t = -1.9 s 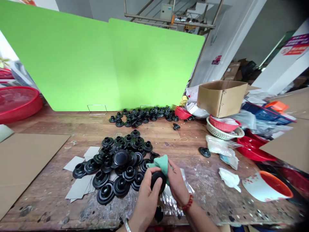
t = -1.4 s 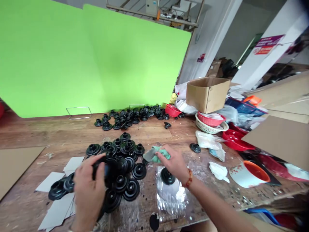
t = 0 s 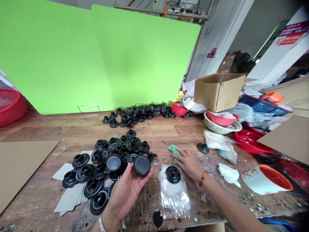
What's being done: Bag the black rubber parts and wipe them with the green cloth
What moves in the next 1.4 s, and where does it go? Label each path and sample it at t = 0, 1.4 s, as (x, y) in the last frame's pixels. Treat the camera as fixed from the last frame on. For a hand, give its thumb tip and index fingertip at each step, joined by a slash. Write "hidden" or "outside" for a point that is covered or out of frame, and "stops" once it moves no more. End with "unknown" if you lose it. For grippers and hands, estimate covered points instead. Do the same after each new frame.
green cloth: (174, 152) (183, 179)
black rubber disc: (142, 166) (96, 160)
left hand: (134, 162)/(143, 159) (99, 154)/(100, 150)
right hand: (177, 157)/(173, 154) (177, 170)/(176, 165)

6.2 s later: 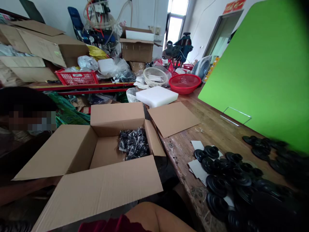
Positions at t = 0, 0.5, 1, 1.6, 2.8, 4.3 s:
black rubber disc: hidden outside (279, 178) (259, 170) hidden hidden

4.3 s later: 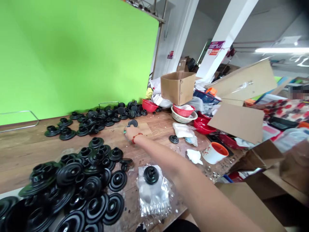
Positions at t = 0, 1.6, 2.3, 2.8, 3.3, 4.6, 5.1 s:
green cloth: (126, 132) (147, 151) (115, 187) (117, 225) hidden outside (134, 167)
black rubber disc: (134, 123) (111, 179) (113, 202) (101, 207) (38, 187) hidden hidden
black rubber disc: (130, 124) hidden (150, 150) (150, 150) (150, 150) (112, 192) (61, 179)
right hand: (124, 133)/(126, 130) (145, 148)/(141, 144) (118, 158)/(117, 169) (103, 205)/(103, 202) unknown

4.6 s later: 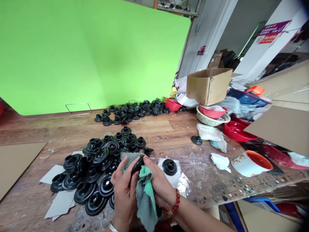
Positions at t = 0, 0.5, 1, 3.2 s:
green cloth: (145, 193) (156, 151) (130, 122) (147, 189)
black rubber disc: (138, 166) (107, 147) hidden hidden
left hand: (136, 173)/(137, 160) (105, 150)/(105, 143) (145, 180)/(148, 172) (140, 175)/(138, 166)
right hand: (145, 156)/(136, 165) (152, 137)/(157, 146) (133, 124)/(126, 118) (150, 161)/(135, 169)

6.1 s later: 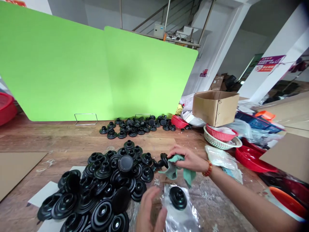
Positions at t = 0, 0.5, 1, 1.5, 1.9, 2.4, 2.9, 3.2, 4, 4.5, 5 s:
green cloth: (179, 168) (183, 205) (195, 182) (144, 202) outside (164, 201) (190, 175) (194, 190) (154, 207) outside (222, 221)
black rubber disc: (164, 160) (161, 189) (154, 199) (149, 216) (142, 227) (125, 193) (103, 179) hidden hidden hidden hidden
black rubber disc: hidden hidden (184, 168) (188, 173) (188, 173) (184, 168) (181, 165) (177, 169) (148, 214) (152, 219) (88, 204)
left hand: (158, 199)/(154, 183) (163, 196)/(158, 175) (154, 204)/(152, 179) (161, 211)/(162, 204) (143, 222)/(146, 208) (119, 189)/(122, 182) (109, 174)/(108, 165) (123, 182)/(118, 168) (151, 206)/(149, 193) (149, 224)/(146, 207) (90, 203)/(96, 188)
right hand: (174, 163)/(168, 159) (173, 193)/(166, 191) (189, 168)/(183, 166) (152, 209)/(145, 205) (145, 198)/(139, 203) (162, 172)/(170, 183) (182, 163)/(184, 164) (179, 164)/(176, 166) (155, 205)/(145, 190) (153, 226)/(154, 220) (218, 215)/(218, 201)

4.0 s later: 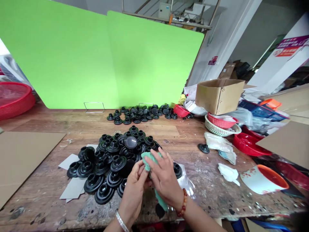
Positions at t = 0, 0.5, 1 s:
green cloth: (154, 169) (159, 193) (209, 184)
black rubber disc: (149, 174) (152, 177) (104, 163)
left hand: (151, 166)/(150, 160) (149, 177)/(147, 170) (105, 163)/(109, 155)
right hand: (154, 168)/(146, 157) (152, 178)/(153, 177) (206, 180)/(208, 172)

